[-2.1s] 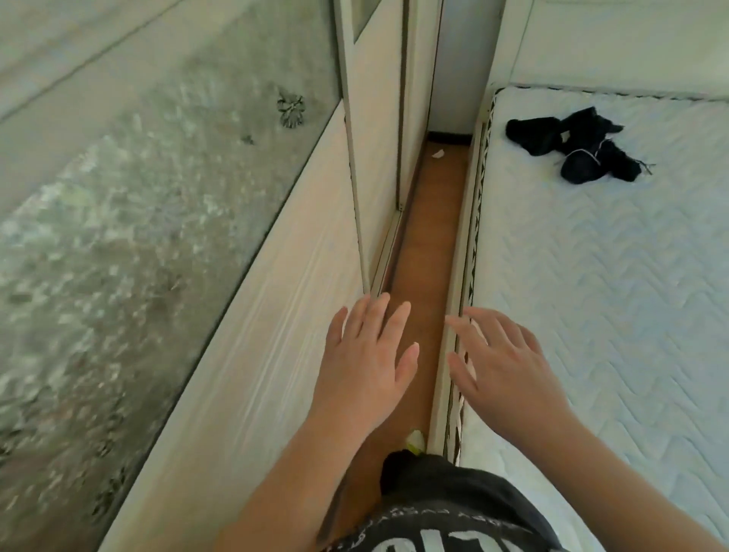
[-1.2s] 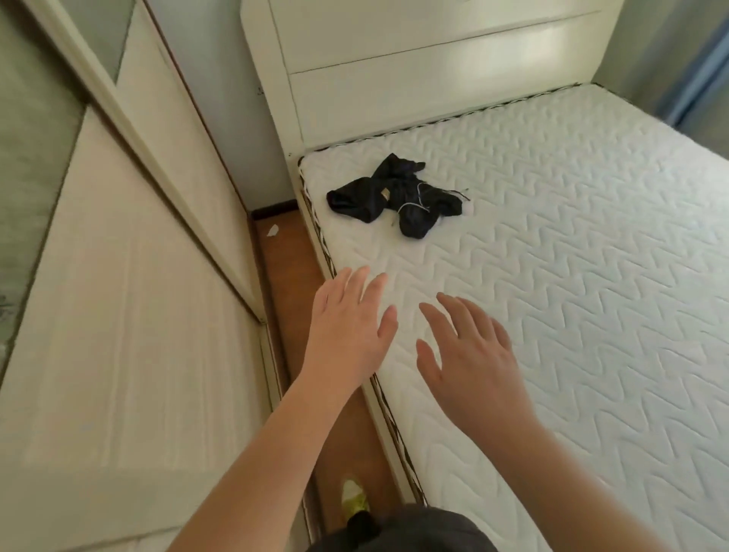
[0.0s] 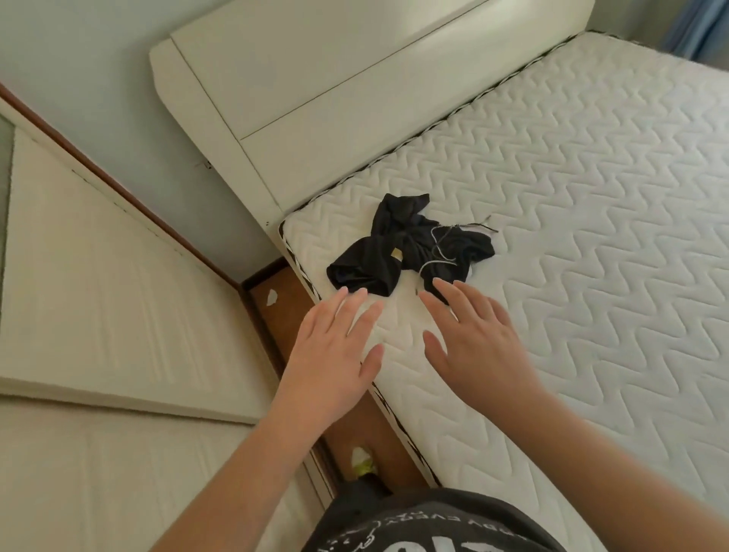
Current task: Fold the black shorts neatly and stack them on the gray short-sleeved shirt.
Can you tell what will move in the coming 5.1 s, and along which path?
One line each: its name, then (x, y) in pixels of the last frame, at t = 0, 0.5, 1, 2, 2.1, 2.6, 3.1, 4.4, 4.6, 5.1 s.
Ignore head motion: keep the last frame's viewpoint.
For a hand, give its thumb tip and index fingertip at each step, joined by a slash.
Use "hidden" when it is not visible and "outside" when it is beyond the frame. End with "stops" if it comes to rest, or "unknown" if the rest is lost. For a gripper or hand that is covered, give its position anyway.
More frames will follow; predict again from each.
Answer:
black drawstring shorts: (407, 245) (407, 245) (407, 245) (407, 245) (407, 245) (407, 245) (408, 250) (423, 228) (429, 198) (443, 120)
left hand: (379, 340)/(374, 305) (354, 242)/(366, 213) (356, 230)/(376, 205) (411, 229)/(431, 219) (418, 237)/(437, 227) (447, 286)/(464, 277) (432, 310)/(442, 301) (407, 186)/(426, 184) (417, 142)/(431, 135) (424, 48)/(440, 34)
right hand: (424, 333)/(428, 296) (374, 266)/(388, 238) (384, 253)/(405, 230) (440, 256)/(460, 245) (449, 263)/(466, 252) (481, 262)/(491, 250) (488, 257)/(495, 248) (499, 279)/(509, 279) (524, 230)/(535, 233) (562, 132)/(581, 126)

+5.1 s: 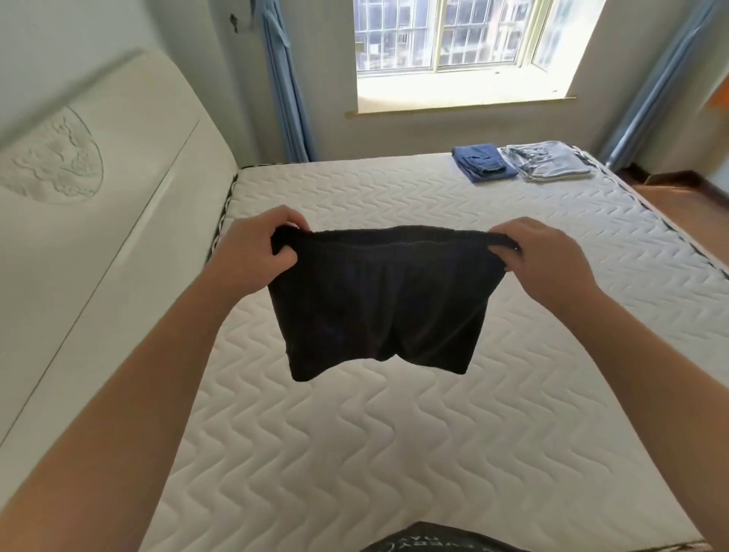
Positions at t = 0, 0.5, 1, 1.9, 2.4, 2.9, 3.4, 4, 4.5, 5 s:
black drawstring shorts: (387, 296) (383, 383) (386, 408) (404, 411) (400, 412) (394, 422) (405, 426) (408, 426) (408, 437) (397, 430)
left hand: (292, 249)/(310, 231) (313, 391)/(339, 396) (340, 467)/(350, 462) (388, 422)/(397, 410) (391, 419)/(393, 405) (385, 413)/(382, 399) (393, 418)/(389, 404) (393, 414)/(386, 403) (403, 426)/(391, 415) (394, 407)/(386, 399)
right hand: (494, 244)/(490, 233) (473, 395)/(450, 392) (454, 458)/(446, 451) (409, 387)/(414, 369) (415, 411)/(410, 414) (425, 416)/(431, 407) (451, 429)/(434, 419) (443, 408)/(453, 424) (463, 417)/(474, 410) (458, 415)/(444, 404)

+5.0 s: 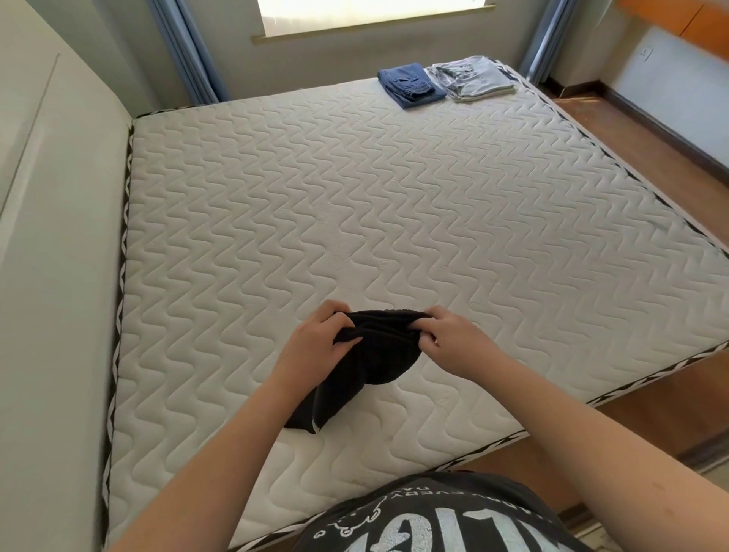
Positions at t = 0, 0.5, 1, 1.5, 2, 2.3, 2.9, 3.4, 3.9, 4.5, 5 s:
black drawstring shorts: (364, 356) (379, 334) (415, 315) (397, 331) (441, 297) (433, 295) (477, 271) (463, 329) (370, 358) (335, 354) (347, 356)
left hand: (358, 338)/(350, 331) (352, 305)/(341, 299) (355, 303)/(366, 242) (402, 295)/(399, 282) (433, 261)/(423, 252) (446, 239)/(447, 224) (402, 299)/(396, 279) (391, 377)/(383, 364) (304, 391)/(292, 393) (255, 390)/(233, 387) (334, 322)/(332, 312)
right hand: (419, 331)/(405, 325) (417, 302)/(428, 287) (404, 267)/(412, 242) (425, 286)/(425, 259) (479, 304)/(467, 322) (483, 282)/(466, 306) (559, 231)/(542, 249) (512, 273)/(517, 290) (378, 285)/(384, 295) (346, 293)/(343, 292) (401, 303)/(407, 305)

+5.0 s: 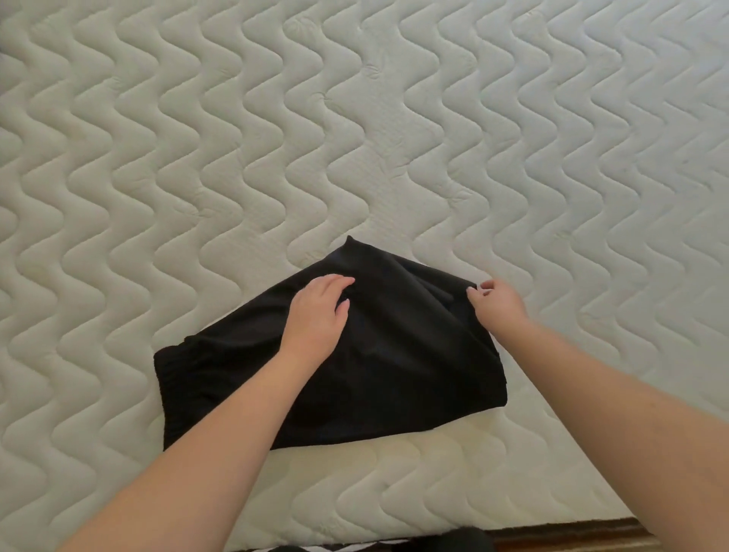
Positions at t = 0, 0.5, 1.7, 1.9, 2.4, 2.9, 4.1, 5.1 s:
black drawstring shorts: (353, 359) (373, 355) (369, 347) (370, 345) (366, 345) (352, 351) (334, 375) (328, 374)
left hand: (346, 299)/(348, 276) (372, 231)/(360, 234) (360, 249)/(357, 244) (359, 236)/(353, 235) (362, 247)/(347, 231) (356, 272)/(350, 255) (366, 343)/(352, 307) (374, 394)/(363, 357)
right hand: (470, 287)/(477, 287) (466, 268)/(458, 271) (466, 258)/(473, 259) (453, 251)/(467, 244) (463, 242)/(475, 228) (435, 257)/(431, 250) (405, 343)/(399, 308) (457, 335)/(477, 340)

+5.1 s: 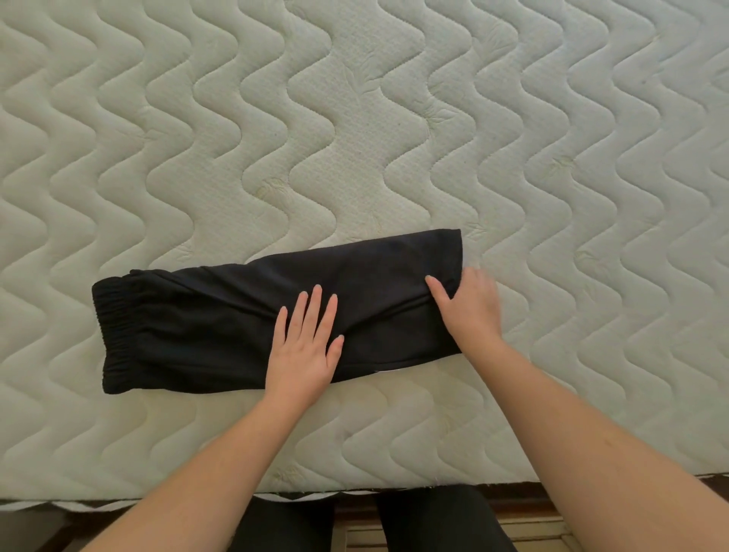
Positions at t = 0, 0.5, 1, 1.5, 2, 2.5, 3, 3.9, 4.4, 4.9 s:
black drawstring shorts: (285, 313) (365, 308) (371, 316) (274, 312) (252, 310) (263, 309) (249, 238) (326, 298) (319, 298) (329, 297)
left hand: (336, 337)/(327, 298) (421, 335)/(419, 294) (278, 276)/(274, 241) (207, 263)/(204, 234) (134, 264)/(192, 270) (212, 272)/(201, 271) (160, 291)/(157, 240) (287, 278)/(258, 240) (288, 268)/(250, 221) (308, 291)/(296, 251)
right hand: (431, 274)/(456, 282) (534, 293)/(537, 292) (507, 302)/(525, 265) (279, 299)/(294, 248) (170, 309)/(164, 259) (327, 271)/(363, 266) (359, 251)/(357, 226) (360, 284)/(407, 253) (356, 264)/(387, 218) (360, 269)/(384, 228)

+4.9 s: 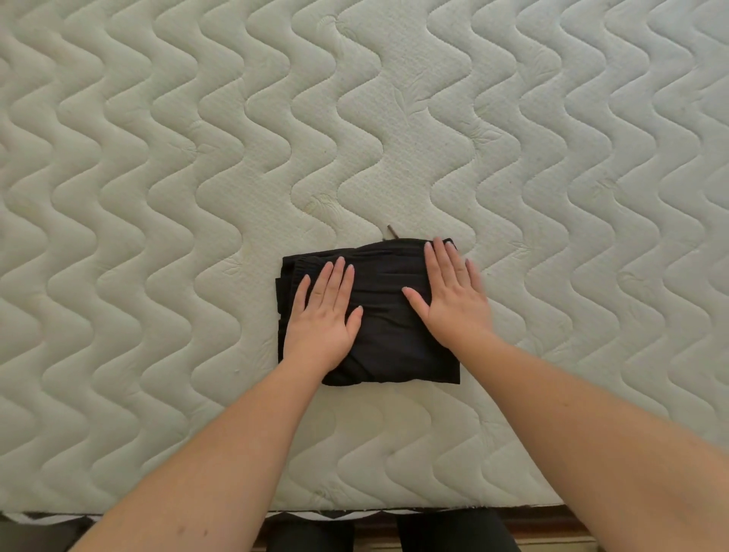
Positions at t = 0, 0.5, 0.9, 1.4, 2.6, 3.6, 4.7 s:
black drawstring shorts: (376, 313) (371, 315) (382, 320) (681, 544) hidden hidden hidden
left hand: (356, 306)/(344, 266) (318, 307)/(288, 309) (336, 320)/(312, 299) (520, 520)/(428, 405) unknown
right hand: (408, 286)/(431, 245) (420, 293)/(448, 289) (427, 309)/(456, 280) outside unknown

